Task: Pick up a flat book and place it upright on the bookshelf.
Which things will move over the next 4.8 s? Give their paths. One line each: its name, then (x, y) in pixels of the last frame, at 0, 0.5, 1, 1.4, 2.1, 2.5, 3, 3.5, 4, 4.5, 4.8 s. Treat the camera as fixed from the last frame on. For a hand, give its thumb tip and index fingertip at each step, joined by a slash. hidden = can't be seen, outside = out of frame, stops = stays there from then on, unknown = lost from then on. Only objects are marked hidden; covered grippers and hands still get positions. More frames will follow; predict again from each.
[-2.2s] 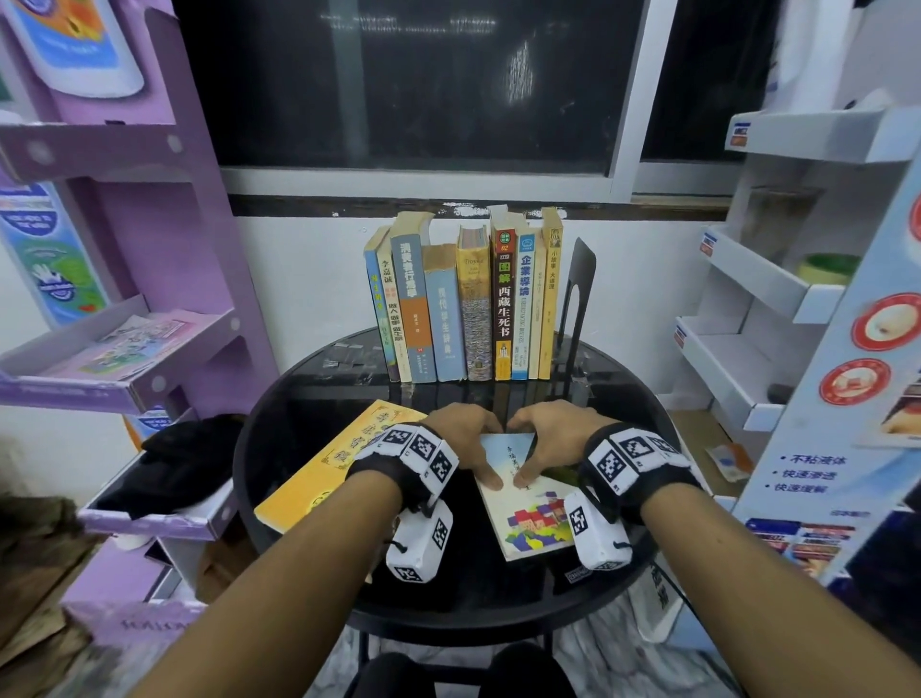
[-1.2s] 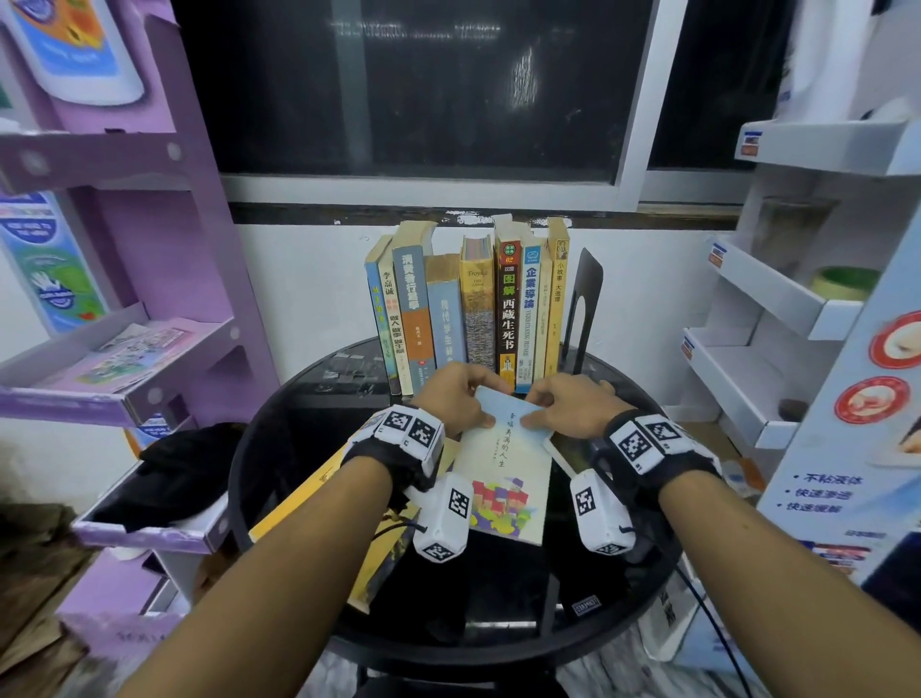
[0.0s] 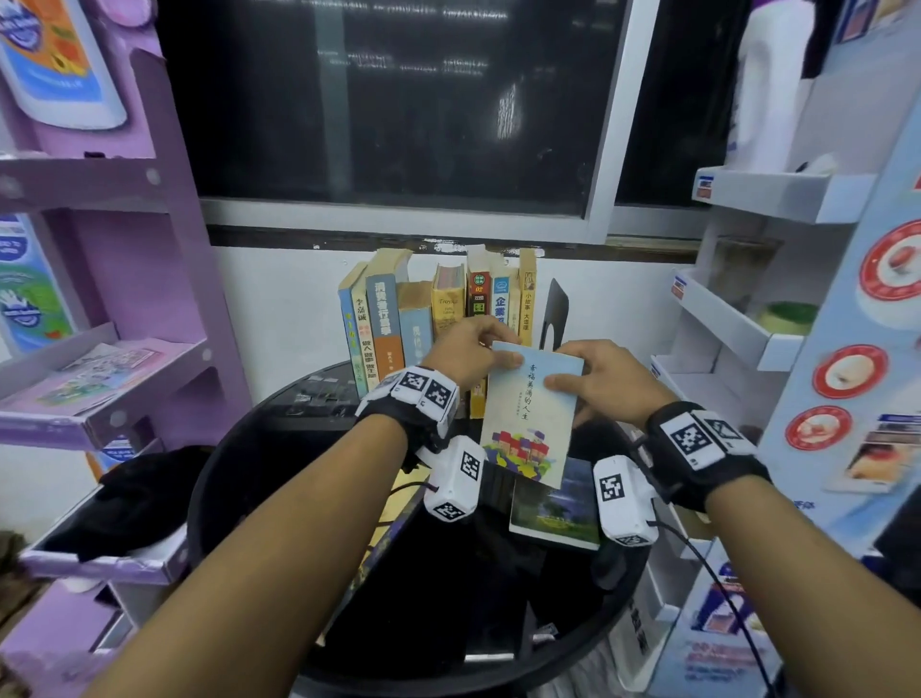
light blue book with colorful cover art: (530, 414) (573, 372) (559, 348) (546, 352) (536, 350) (529, 349) (524, 352) (524, 352) (525, 351) (527, 353) (534, 363)
left hand: (521, 356)/(516, 343) (541, 287)/(547, 277) (541, 298)/(545, 271) (526, 298)/(535, 264) (525, 296)/(526, 257) (527, 292)/(526, 255) (527, 295)/(526, 258) (528, 295)/(526, 258) (528, 294)/(528, 257) (527, 295)/(529, 260) (531, 309)/(532, 271)
right hand: (545, 377)/(547, 373) (581, 346)/(585, 352) (566, 338)/(570, 338) (543, 345)/(547, 337) (528, 387)/(528, 319) (528, 383)/(520, 318) (525, 379)/(517, 322) (526, 378)/(518, 316) (525, 376)/(520, 317) (528, 371)/(532, 323) (540, 389)/(540, 354)

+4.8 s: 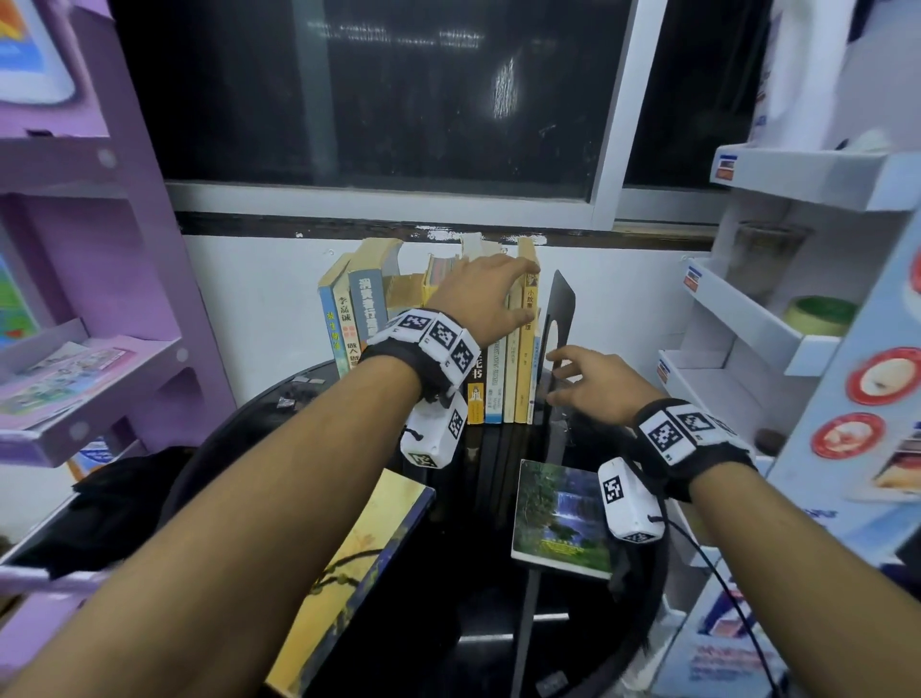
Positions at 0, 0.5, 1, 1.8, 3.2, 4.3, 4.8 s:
green book with waterfall cover: (563, 518) (563, 518) (561, 520) (559, 501) (549, 449) (562, 392) (551, 383)
left hand: (535, 309)/(536, 265) (534, 420)/(531, 385) (553, 497)/(535, 452) (553, 491)/(533, 444) (524, 403)/(514, 382) (542, 301)/(539, 250) (526, 299)/(533, 250)
right hand: (544, 396)/(544, 355) (556, 464)/(563, 427) (561, 521)/(573, 455) (563, 519)/(568, 447) (556, 416)/(549, 409) (571, 375)/(564, 371) (547, 373)/(545, 347)

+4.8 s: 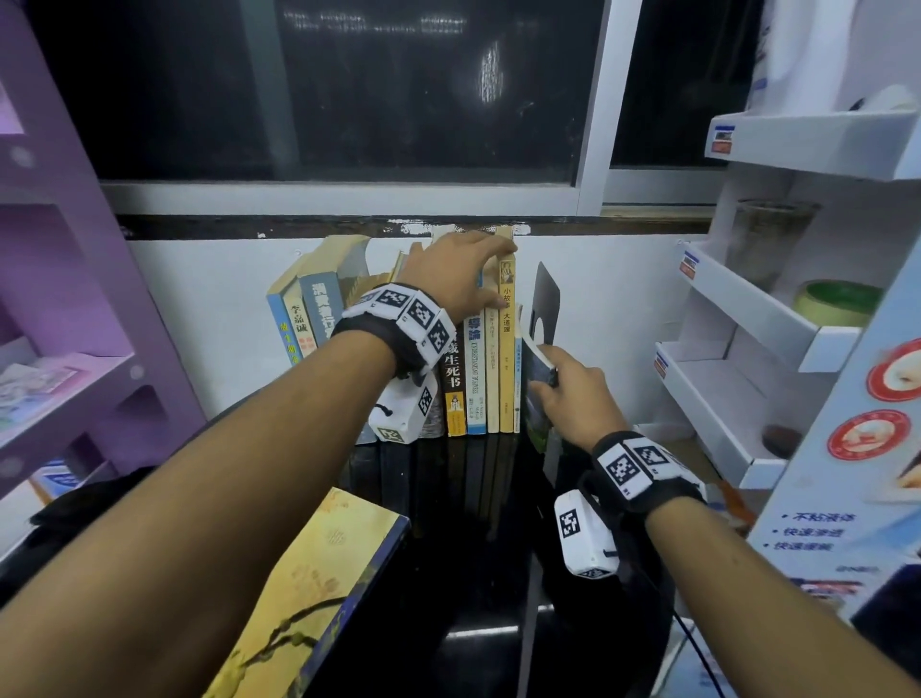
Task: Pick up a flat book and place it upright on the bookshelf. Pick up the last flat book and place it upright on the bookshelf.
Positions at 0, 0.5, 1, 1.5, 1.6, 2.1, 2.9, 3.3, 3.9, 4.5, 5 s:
green book with waterfall cover: (537, 393) (529, 392) (527, 386) (525, 386) (525, 386) (523, 388) (522, 386) (523, 383) (519, 388) (517, 398) (517, 398)
left hand: (505, 298)/(511, 242) (503, 297)/(507, 240) (503, 298)/(503, 243) (503, 298)/(502, 244) (503, 298)/(502, 245) (503, 298)/(502, 247) (503, 296)/(502, 245) (505, 297)/(507, 242) (471, 318)/(476, 272) (362, 454)/(362, 417) (324, 518)/(293, 470)
right hand: (533, 380)/(530, 351) (522, 392)/(521, 334) (522, 405)/(518, 333) (522, 407)/(518, 335) (522, 407)/(517, 335) (517, 400)/(516, 331) (517, 398)/(516, 330) (511, 398)/(513, 325) (504, 399)/(514, 325) (396, 465)/(431, 396) (307, 558)/(383, 481)

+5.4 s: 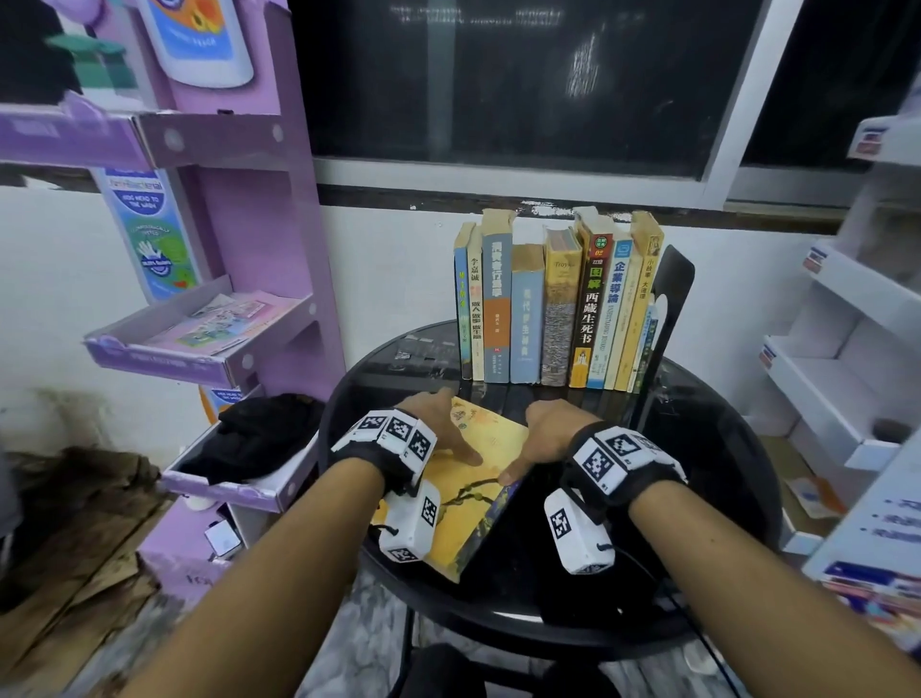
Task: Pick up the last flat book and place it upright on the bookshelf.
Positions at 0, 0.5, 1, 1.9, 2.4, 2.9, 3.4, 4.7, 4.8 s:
large yellow book with dark blue spine: (452, 484) (458, 487) (471, 454) (533, 404) (598, 395) (727, 365) (741, 322) (719, 269) (712, 266)
left hand: (478, 462)/(448, 395) (482, 456)/(454, 426) (486, 407)/(450, 375) (540, 367)/(520, 328) (601, 336)/(573, 306) (649, 283)/(642, 249) (672, 313)/(685, 299) (633, 323)/(646, 316) (635, 323)/(651, 314)
right hand: (498, 481)/(530, 440) (506, 484)/(533, 446) (522, 445)/(534, 387) (569, 380)/(562, 318) (635, 348)/(629, 292) (766, 319)/(759, 277) (777, 278)/(778, 235) (748, 222)/(756, 184) (742, 218)/(750, 181)

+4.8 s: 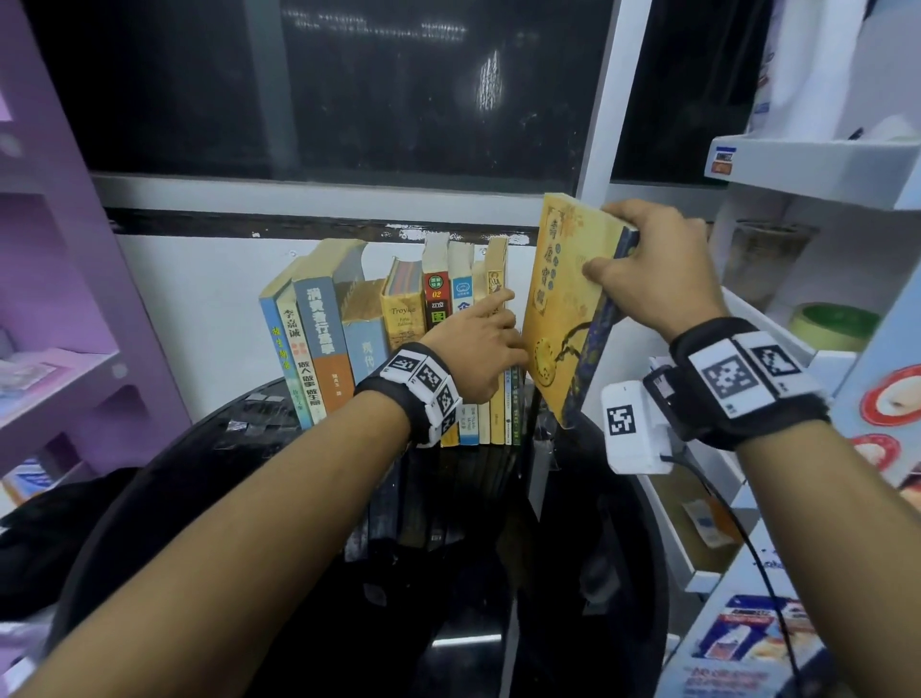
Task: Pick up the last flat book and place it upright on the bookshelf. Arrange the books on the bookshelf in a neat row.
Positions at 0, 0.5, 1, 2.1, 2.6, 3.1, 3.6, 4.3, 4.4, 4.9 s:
large yellow book with dark blue spine: (571, 308) (547, 312) (542, 338) (534, 354) (532, 359) (531, 359) (539, 348) stops
row of assorted books: (399, 338) (399, 338) (399, 338) (399, 338) (399, 338) (399, 338) (399, 338) (392, 357) (394, 357) (405, 357)
left hand: (501, 374)/(520, 358) (501, 366)/(528, 354) (491, 316)/(496, 253) (485, 322)/(497, 257) (484, 319)/(496, 259) (480, 315)/(491, 257) (402, 294)/(408, 241) (312, 336)/(292, 294) (316, 336)/(297, 300) (329, 338)/(312, 305)
right hand: (594, 253)/(599, 208) (557, 274)/(564, 239) (542, 301)/(551, 253) (527, 305)/(514, 283) (511, 295)/(501, 274) (521, 305)/(511, 280) (521, 328)/(550, 271) (494, 369)/(536, 304) (493, 369)/(532, 305) (502, 363)/(538, 308)

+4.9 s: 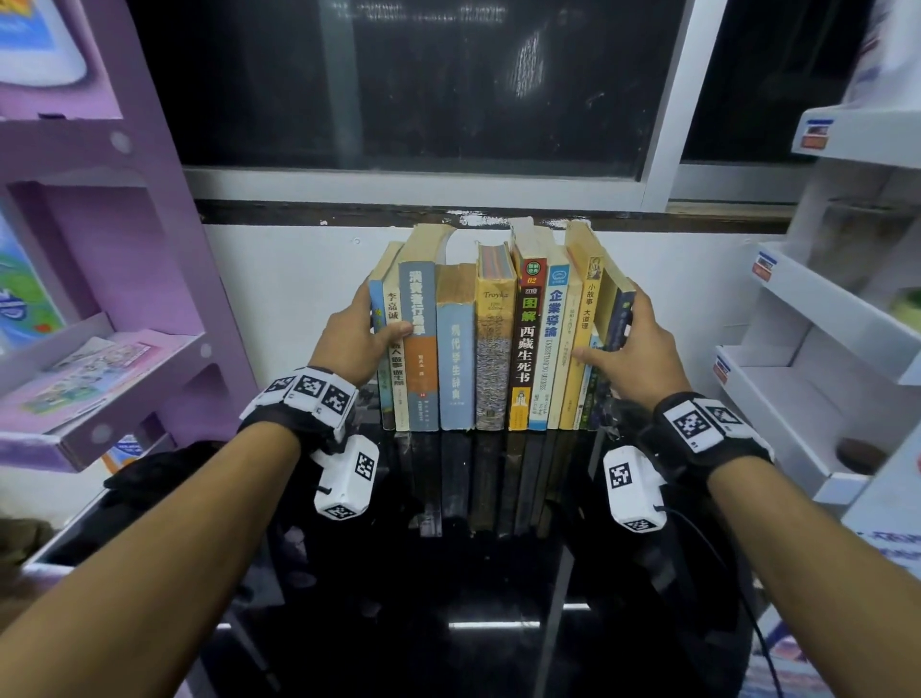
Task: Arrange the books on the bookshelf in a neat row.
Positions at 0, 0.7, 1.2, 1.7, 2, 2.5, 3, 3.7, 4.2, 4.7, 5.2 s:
row of assorted books: (486, 338) (486, 337) (489, 337) (483, 336) (481, 342) (466, 346) (461, 321) (464, 321) (466, 318) (468, 316) (474, 314)
left hand: (405, 320)/(388, 289) (407, 319)/(388, 287) (411, 323)/(389, 292) (403, 325)/(379, 286) (397, 325)/(377, 275) (381, 294)/(361, 235) (394, 287)/(383, 227) (402, 310)/(399, 242) (404, 306)/(398, 241) (406, 307)/(398, 241) (439, 319)/(429, 245)
right hand: (574, 347)/(612, 292) (580, 346)/(605, 292) (586, 350)/(612, 293) (598, 352)/(615, 288) (605, 356)/(617, 295) (509, 350)/(499, 289) (396, 446)/(362, 392) (402, 427)/(366, 380) (407, 419)/(369, 377) (435, 431)/(394, 383) (460, 418)/(428, 368)

